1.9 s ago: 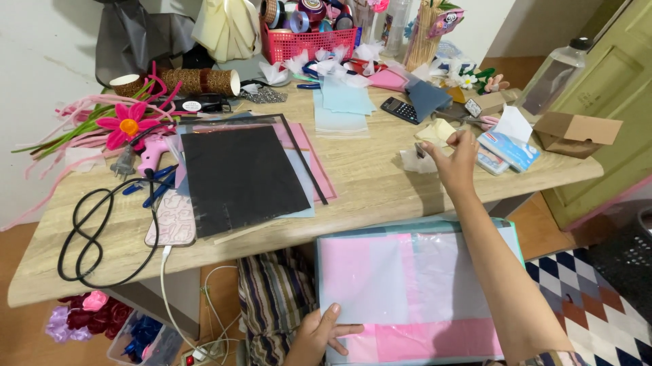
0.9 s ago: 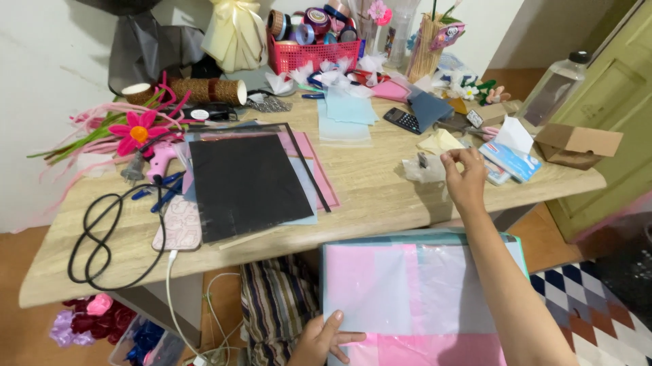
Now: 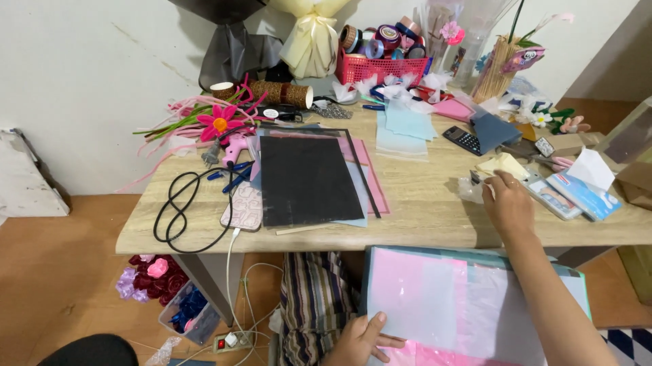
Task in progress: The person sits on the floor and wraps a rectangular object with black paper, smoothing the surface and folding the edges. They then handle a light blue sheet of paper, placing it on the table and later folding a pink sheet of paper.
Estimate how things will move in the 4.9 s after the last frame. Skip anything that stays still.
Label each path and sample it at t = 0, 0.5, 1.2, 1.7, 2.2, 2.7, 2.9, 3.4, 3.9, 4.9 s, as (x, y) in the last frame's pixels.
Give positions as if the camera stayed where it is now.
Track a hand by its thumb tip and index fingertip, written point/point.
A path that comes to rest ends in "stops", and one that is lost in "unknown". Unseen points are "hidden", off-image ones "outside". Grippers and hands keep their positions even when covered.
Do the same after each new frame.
small light blue square sheet: (416, 303) (425, 311) (437, 326) (443, 332) (450, 335) (443, 334) (442, 323) (430, 305) (430, 304) (428, 311)
box covered in pink and blue paper: (474, 313) (477, 319) (482, 324) (486, 328) (487, 324) (485, 325) (477, 314) (479, 305) (477, 328) (477, 328)
left hand: (386, 310)/(383, 332) (401, 324)/outside (404, 344)/outside (415, 356)/outside outside outside outside/(372, 360) (396, 332)/(403, 337) (406, 295)/(400, 280) (391, 274)/(376, 301)
right hand: (487, 185)/(488, 183) (492, 195)/(498, 180) (502, 205)/(499, 172) (513, 208)/(508, 176) (511, 209)/(511, 179) (511, 207)/(511, 177) (511, 207)/(513, 178) (506, 212)/(506, 185) (502, 206)/(505, 178) (503, 205)/(504, 179)

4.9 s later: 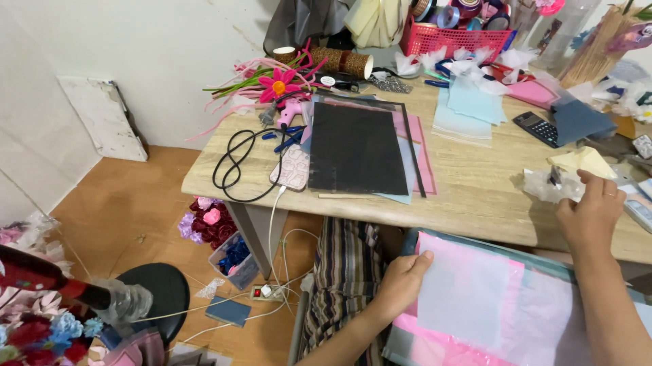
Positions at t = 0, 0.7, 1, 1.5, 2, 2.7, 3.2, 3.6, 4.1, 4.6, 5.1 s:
small light blue square sheet: (464, 293) (459, 303) (459, 303) (462, 310) (461, 313) (461, 320) (475, 325) (476, 322) (478, 323) (480, 325) (440, 339)
left hand: (429, 251)/(409, 274) (421, 265)/(404, 290) (423, 269)/(406, 297) (425, 280)/(405, 306) (417, 285)/(400, 311) (416, 297)/(399, 322) (416, 295)/(400, 321) (418, 298)/(399, 323) (420, 306)/(403, 328) (422, 309)/(404, 332) (394, 316)/(389, 319)

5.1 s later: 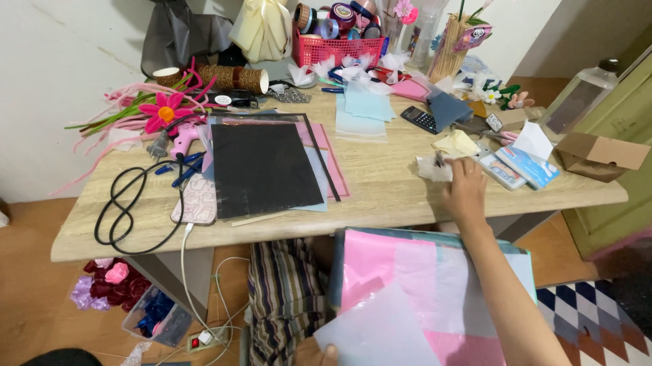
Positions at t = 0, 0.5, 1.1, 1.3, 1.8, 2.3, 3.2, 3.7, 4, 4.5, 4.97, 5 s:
small light blue square sheet: (379, 333) (361, 301) (371, 310) (373, 313) (368, 291) (356, 288) (339, 273) (346, 270) (363, 285) (300, 199) (268, 160) (268, 162)
left hand: (334, 325)/(329, 330) (328, 279)/(340, 289) (358, 274)/(361, 291) (354, 273)/(349, 295) (330, 256)/(343, 264) (322, 256)/(336, 255) (306, 253)/(322, 248) (298, 254)/(314, 264) (307, 260)/(320, 244) (261, 212)/(258, 191) (263, 180)/(252, 165) (262, 182)/(252, 170)
right hand: (464, 182)/(460, 157) (468, 186)/(463, 160) (385, 270)/(385, 271) (390, 276)/(386, 281) (459, 266)/(457, 271) (480, 162)/(473, 168) (442, 165)/(448, 151) (378, 239)/(391, 244) (389, 246)/(403, 252) (428, 248)/(417, 250) (456, 267)/(447, 267) (453, 267)/(443, 267)

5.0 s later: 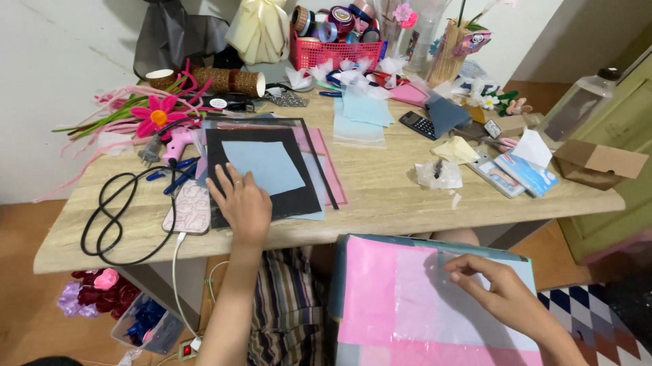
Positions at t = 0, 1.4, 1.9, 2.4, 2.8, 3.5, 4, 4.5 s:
larger light blue sheet: (446, 303) (446, 303) (463, 295) (458, 292) (461, 291) (472, 289) (459, 291) (468, 288)
left hand: (257, 188)/(247, 175) (377, 252)/(379, 233) stops
right hand: (452, 275)/(442, 274) (396, 269)/(388, 263) (390, 261)/(385, 260) (397, 268)/(392, 273) (416, 278)/(411, 281) (442, 276)/(435, 277) (397, 320)/(373, 313) (412, 318)/(403, 318)

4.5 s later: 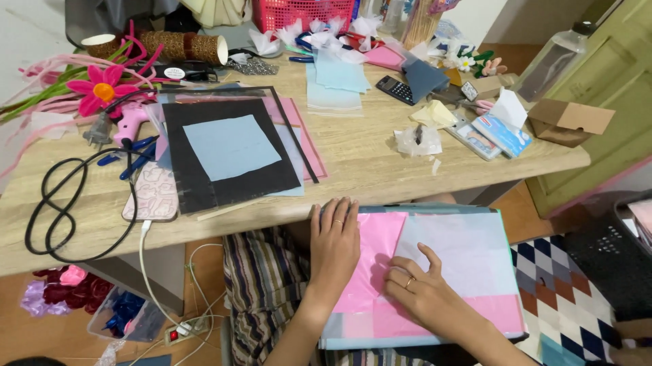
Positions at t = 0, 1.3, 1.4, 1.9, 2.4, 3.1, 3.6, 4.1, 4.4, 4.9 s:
larger light blue sheet: (455, 254) (458, 248) (459, 247) (455, 244) (444, 253) (446, 252) (447, 255) (458, 250) (441, 256) (442, 251)
right hand: (396, 284)/(387, 286) (461, 272)/(451, 279) (462, 270)/(454, 275) (465, 262)/(457, 264) (437, 307)/(436, 282) (405, 289)/(406, 291) (410, 293)/(410, 301) (412, 288)/(425, 256) (524, 278)/(513, 277) (427, 292)/(420, 266)

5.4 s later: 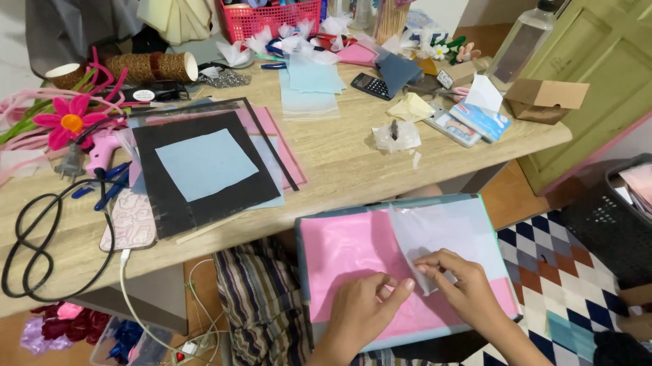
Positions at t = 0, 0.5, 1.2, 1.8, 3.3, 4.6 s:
larger light blue sheet: (446, 239) (433, 245) (437, 249) (436, 249) (431, 257) hidden
left hand: (408, 284)/(389, 303) (399, 286)/(387, 305) (426, 274)/(400, 299) (419, 274)/(396, 303) (441, 320)/(429, 294) (441, 284)/(460, 266)
right hand: (424, 269)/(415, 268) (424, 272)/(414, 270) (465, 341)/(427, 299) (489, 323)/(456, 308) (552, 237)/(543, 233) unknown

